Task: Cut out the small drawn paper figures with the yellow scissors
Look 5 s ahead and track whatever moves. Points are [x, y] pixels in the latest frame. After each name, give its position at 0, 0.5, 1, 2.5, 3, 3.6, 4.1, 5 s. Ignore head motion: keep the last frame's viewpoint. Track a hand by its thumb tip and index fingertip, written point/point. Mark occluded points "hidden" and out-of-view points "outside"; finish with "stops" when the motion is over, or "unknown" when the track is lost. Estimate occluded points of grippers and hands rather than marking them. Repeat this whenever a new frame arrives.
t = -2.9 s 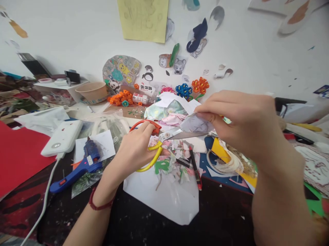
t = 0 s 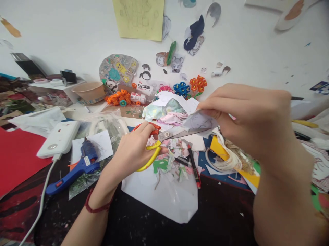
right hand: [222, 106]/[202, 115] [221, 105]/[202, 114] [227, 105]/[204, 116] [220, 105]/[205, 115] [224, 106]/[203, 114] [225, 106]/[204, 114] [218, 109]/[201, 117] [211, 108]/[200, 119]

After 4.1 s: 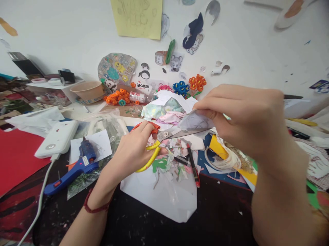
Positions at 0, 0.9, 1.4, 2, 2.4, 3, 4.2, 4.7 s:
yellow and red handled scissors: [161, 136] [162, 136] [163, 137] [162, 137] [162, 137] [157, 133] [207, 72] [211, 61]
small paper with drawn figure: [195, 122] [194, 122] [194, 122] [195, 122] [195, 122] [207, 112] [264, 88] [281, 82]
left hand: [163, 144]/[153, 139] [165, 144]/[152, 141] [164, 146]/[152, 142] [164, 145]/[153, 142] [164, 144]/[152, 143] [154, 144]/[152, 134] [251, 90]/[223, 85] [268, 83]/[237, 79]
right hand: [217, 107]/[199, 116] [210, 107]/[199, 118] [209, 105]/[201, 118] [207, 104]/[200, 119] [209, 105]/[201, 117] [218, 96]/[211, 104] [288, 64]/[288, 65] [300, 55]/[300, 59]

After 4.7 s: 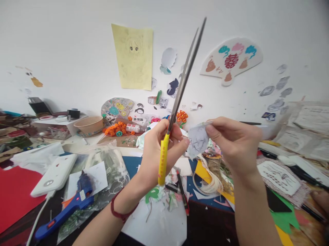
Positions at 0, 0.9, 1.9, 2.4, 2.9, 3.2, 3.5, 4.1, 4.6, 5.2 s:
yellow and red handled scissors: [169, 131] [172, 127] [164, 120] [171, 129] [175, 130] [174, 130] [174, 130] [175, 129] [175, 130] [172, 129]
small paper with drawn figure: [198, 139] [194, 139] [205, 126] [214, 118] [204, 124] [202, 124] [201, 124] [202, 124] [202, 124] [204, 123]
left hand: [192, 140]/[179, 140] [181, 140]/[176, 138] [165, 130]/[160, 126] [176, 139]/[167, 129] [177, 139]/[169, 132] [178, 137]/[168, 131] [181, 137]/[168, 132] [179, 137]/[168, 133] [179, 136]/[168, 134] [178, 140]/[169, 129]
right hand: [205, 127]/[205, 129] [203, 127]/[200, 128] [215, 118]/[215, 121] [226, 117]/[224, 119] [217, 121]/[214, 121] [215, 122]/[211, 126] [216, 122]/[211, 127] [217, 121]/[213, 127] [216, 122]/[212, 126] [217, 121]/[216, 120]

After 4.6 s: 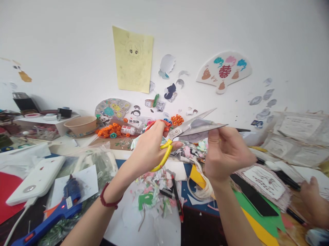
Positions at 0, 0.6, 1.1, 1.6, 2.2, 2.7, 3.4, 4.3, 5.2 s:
yellow and red handled scissors: [172, 134] [170, 133] [160, 128] [160, 129] [167, 131] [163, 128] [153, 138] [163, 143] [164, 142]
small paper with drawn figure: [199, 130] [201, 128] [187, 134] [183, 138] [184, 141] [202, 134] [198, 137] [189, 141] [189, 141]
left hand: [176, 140]/[165, 138] [175, 145]/[166, 133] [177, 135]/[163, 136] [173, 137]/[161, 138] [175, 138]/[166, 139] [171, 136]/[161, 137] [154, 148]/[147, 137] [166, 150]/[157, 143] [165, 150]/[157, 144]
right hand: [213, 128]/[209, 132] [214, 127]/[213, 127] [199, 131]/[196, 131] [194, 131]/[191, 133] [193, 132]/[192, 133] [211, 126]/[211, 130] [209, 130]/[205, 132] [200, 134]/[192, 137] [199, 135]/[193, 137]

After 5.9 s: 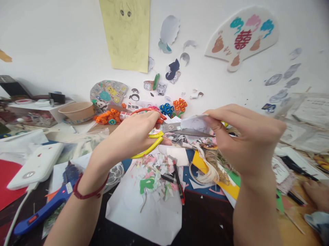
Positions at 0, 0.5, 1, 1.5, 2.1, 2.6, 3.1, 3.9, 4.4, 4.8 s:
yellow and red handled scissors: [165, 128] [165, 128] [165, 128] [165, 127] [150, 112] [173, 118] [174, 117] [174, 117] [174, 117] [161, 113]
small paper with drawn figure: [196, 125] [196, 125] [196, 125] [196, 124] [225, 104] [225, 101] [213, 106] [213, 107] [212, 107] [217, 105]
left hand: [166, 136]/[156, 130] [167, 138]/[158, 127] [165, 136]/[158, 129] [165, 135]/[158, 129] [156, 122]/[148, 114] [177, 128]/[168, 121] [175, 129]/[169, 119] [177, 128]/[168, 122] [172, 129]/[168, 119] [168, 122]/[161, 118]
right hand: [210, 117]/[200, 120] [209, 117]/[200, 120] [210, 117]/[200, 120] [210, 116]/[201, 120] [239, 99]/[240, 99] [237, 100]/[236, 102] [227, 104]/[225, 102] [230, 103]/[226, 105] [229, 104]/[224, 106] [233, 101]/[231, 104]

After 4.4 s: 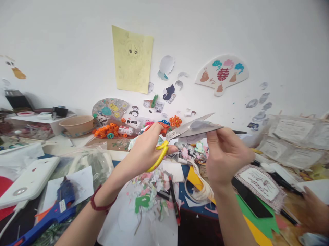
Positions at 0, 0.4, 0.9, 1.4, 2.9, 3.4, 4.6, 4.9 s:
yellow and red handled scissors: [170, 136] [160, 132] [157, 126] [154, 125] [166, 135] [166, 134] [162, 141] [163, 141]
small paper with drawn figure: [198, 131] [202, 129] [181, 137] [186, 135] [193, 131] [191, 130] [189, 139] [189, 139]
left hand: [168, 146]/[165, 137] [165, 140]/[160, 136] [175, 135]/[163, 134] [167, 131]/[158, 132] [170, 145]/[159, 137] [170, 144]/[162, 134] [166, 149]/[155, 140] [163, 149]/[155, 141]
right hand: [209, 129]/[206, 130] [212, 127]/[212, 129] [193, 133]/[190, 133] [197, 131]/[196, 131] [203, 132]/[200, 134] [202, 131]/[199, 136] [203, 135]/[196, 135] [204, 135]/[196, 134]

